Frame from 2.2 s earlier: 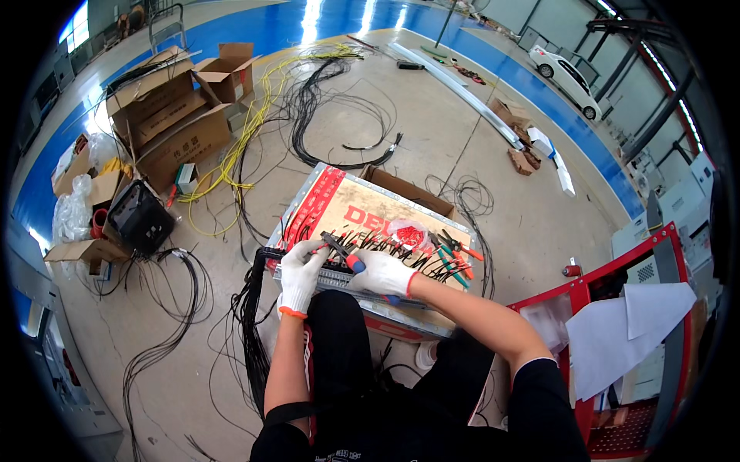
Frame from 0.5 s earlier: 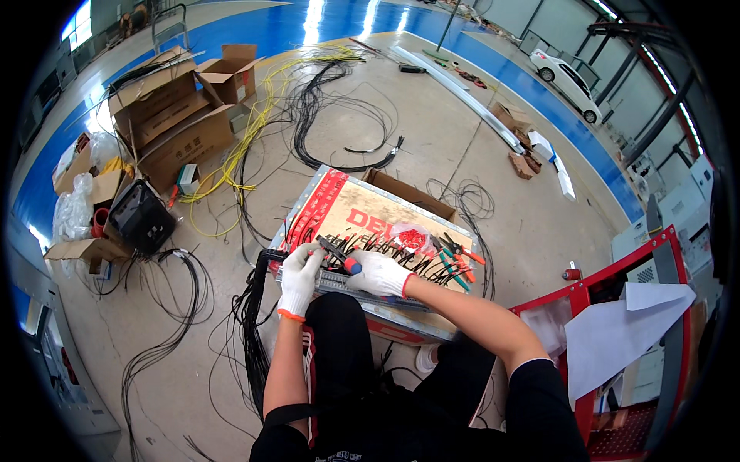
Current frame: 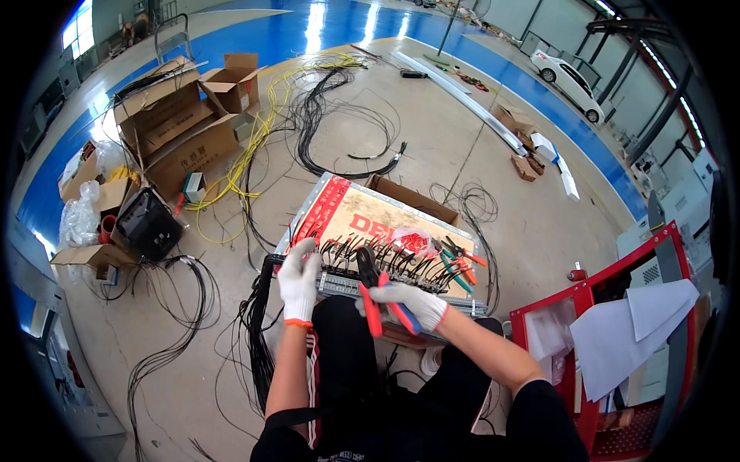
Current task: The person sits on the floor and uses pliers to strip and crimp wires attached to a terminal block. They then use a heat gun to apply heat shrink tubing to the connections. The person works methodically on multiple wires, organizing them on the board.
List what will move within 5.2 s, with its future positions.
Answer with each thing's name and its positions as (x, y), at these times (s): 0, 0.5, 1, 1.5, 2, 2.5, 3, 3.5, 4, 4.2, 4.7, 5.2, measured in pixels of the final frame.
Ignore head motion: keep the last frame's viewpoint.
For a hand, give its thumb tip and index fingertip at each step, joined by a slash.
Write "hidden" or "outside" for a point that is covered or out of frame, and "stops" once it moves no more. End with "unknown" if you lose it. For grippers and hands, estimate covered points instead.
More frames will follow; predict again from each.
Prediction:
red and blue crimping pliers: (375, 289) (396, 294) (355, 271) (356, 259) (352, 258) (348, 259) (370, 279) (377, 278) (334, 269) (343, 255) stops
black wire harness: (358, 263) (369, 261) (370, 258) (370, 254) (367, 253) (373, 251) (354, 263) (357, 263) (358, 252) (364, 250) stops
left hand: (313, 253)/(311, 242) (306, 241)/(306, 232) (315, 246)/(316, 242) (326, 245)/(327, 241) (325, 247)/(324, 244) (323, 249)/(324, 246) (315, 235)/(310, 226) (318, 238)/(310, 228) (303, 238)/(302, 238) (302, 240)/(300, 240) (310, 243)/(313, 238) (312, 242)/(314, 239)
right hand: (373, 292)/(364, 299) (395, 301)/(379, 291) (351, 291)/(347, 279) (355, 274)/(356, 275) (359, 284)/(365, 271) (351, 279)/(359, 265) (371, 287)/(359, 292) (372, 298)/(359, 288) (339, 292)/(338, 276) (337, 268)/(338, 274) (335, 269)/(340, 275) (341, 282)/(350, 274)

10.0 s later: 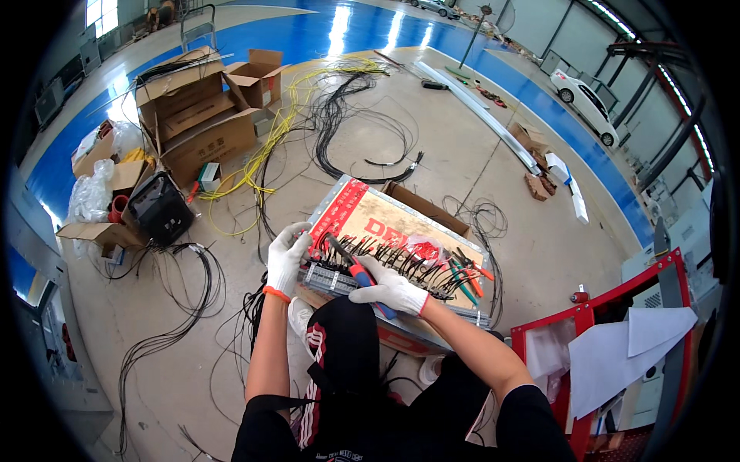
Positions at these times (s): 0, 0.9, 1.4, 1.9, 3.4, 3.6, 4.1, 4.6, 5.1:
red and blue crimping pliers: (357, 270) (340, 253) (338, 257) (343, 251) (336, 253) (339, 248) (337, 251) (334, 253) (302, 249)
black wire harness: (382, 256) (372, 249) (372, 249) (329, 257) (363, 244) (322, 252) (322, 254) (354, 244) (382, 258)
left hand: (308, 235)/(308, 228) (317, 242)/(317, 239) (317, 243)/(317, 241) (312, 240)/(317, 239) (313, 241)/(315, 234) (306, 239)/(312, 236) (310, 240)/(317, 240) (310, 244)/(316, 245) (279, 236)/(284, 232)
right hand: (353, 296)/(361, 259) (340, 280)/(347, 270) (329, 272)/(333, 276) (334, 259)/(339, 266) (326, 266)/(332, 270) (327, 258)/(332, 263) (327, 262)/(331, 267) (329, 274)/(339, 268) (297, 281)/(309, 270)

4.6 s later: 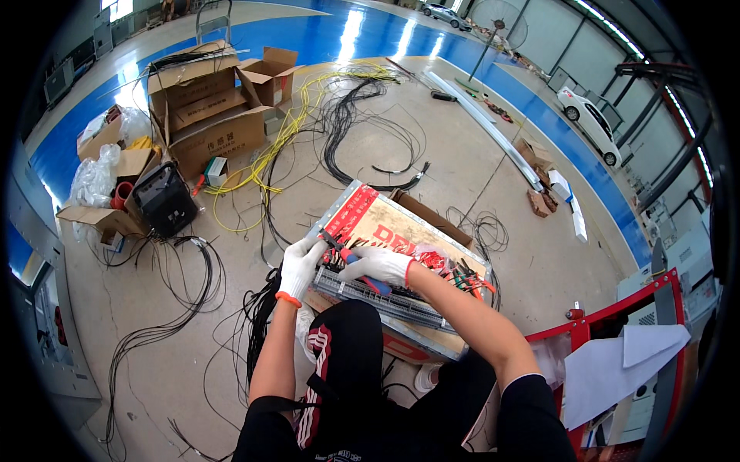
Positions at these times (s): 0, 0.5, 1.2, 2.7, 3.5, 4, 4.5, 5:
red and blue crimping pliers: (347, 255) (316, 250) (507, 274) (472, 274) stops
black wire harness: (365, 248) (389, 264) (373, 274) (379, 269) (380, 269) (382, 270) stops
left hand: (322, 245)/(327, 246) (290, 235)/(295, 231) (302, 254)/(302, 244) (302, 233)/(302, 222) (305, 254)/(305, 249) (304, 253)/(304, 251) (310, 258)/(310, 245) (310, 226)/(314, 228)
right hand: (341, 276)/(349, 271) (307, 281)/(318, 270) (491, 286)/(510, 273) (332, 281)/(329, 263) (318, 234)/(323, 235) (322, 233)/(325, 235) (347, 257)/(346, 248) (329, 255)/(332, 246)

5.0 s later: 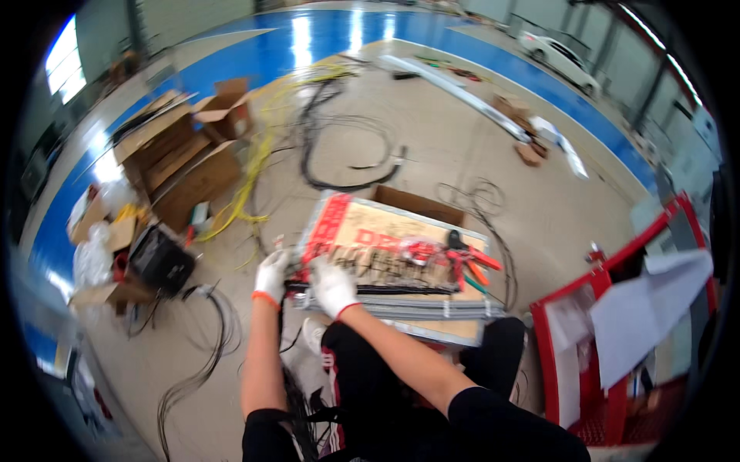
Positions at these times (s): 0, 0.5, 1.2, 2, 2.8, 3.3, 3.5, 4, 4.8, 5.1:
red and blue crimping pliers: (466, 252) (463, 250) (455, 252) (634, 397) hidden hidden hidden hidden hidden hidden
green-handled cutters: (471, 277) (471, 277) (465, 276) (614, 413) hidden hidden hidden hidden hidden hidden
black wire harness: (372, 271) (372, 276) (374, 272) (377, 260) (364, 260) (384, 274) stops
left hand: (285, 253)/(291, 254) (290, 247)/(296, 255) (296, 261)/(284, 244) (292, 251)/(285, 241) (294, 262)/(293, 250) (306, 257)/(308, 254) (310, 272)/(309, 257) (307, 276)/(305, 265) (312, 273)/(306, 264) (316, 275)/(306, 268)
right hand: (309, 276)/(310, 267) (475, 269)/(482, 256) (459, 267)/(469, 256) (618, 409)/(629, 398) (633, 330)/(634, 331) (511, 320)/(508, 304) (345, 296)/(339, 282) (315, 277)/(323, 272) (318, 267)/(324, 265) (322, 250)/(325, 242)

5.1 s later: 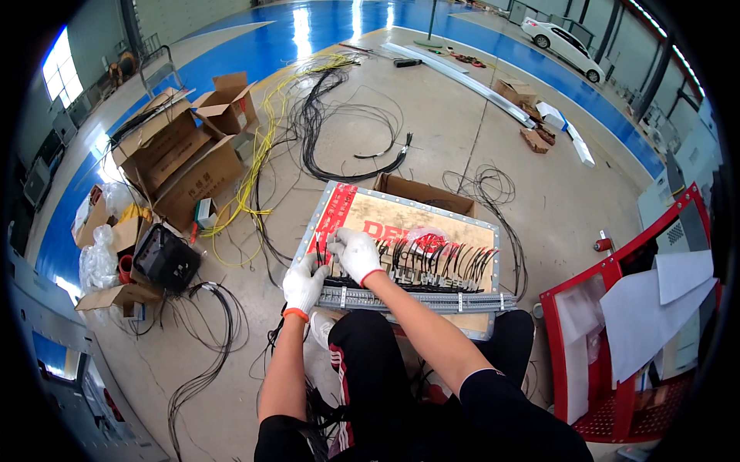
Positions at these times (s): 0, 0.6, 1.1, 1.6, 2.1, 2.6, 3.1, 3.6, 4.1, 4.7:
left hand: (326, 268)/(316, 261) (344, 277)/(342, 269) (343, 275)/(334, 273) (337, 255)/(333, 250) (345, 247)/(344, 239) (345, 248)/(343, 241) (331, 231)/(342, 232) (353, 260)/(349, 244) (353, 279)/(352, 268) (348, 255)/(348, 251)
right hand: (333, 242)/(336, 234) (341, 262)/(352, 256) (351, 248)/(355, 252) (347, 271)/(355, 264) (352, 257)/(355, 255) (361, 239)/(359, 234) (342, 257)/(351, 257) (364, 245)/(362, 244) (361, 274)/(366, 265) (358, 278)/(368, 270)

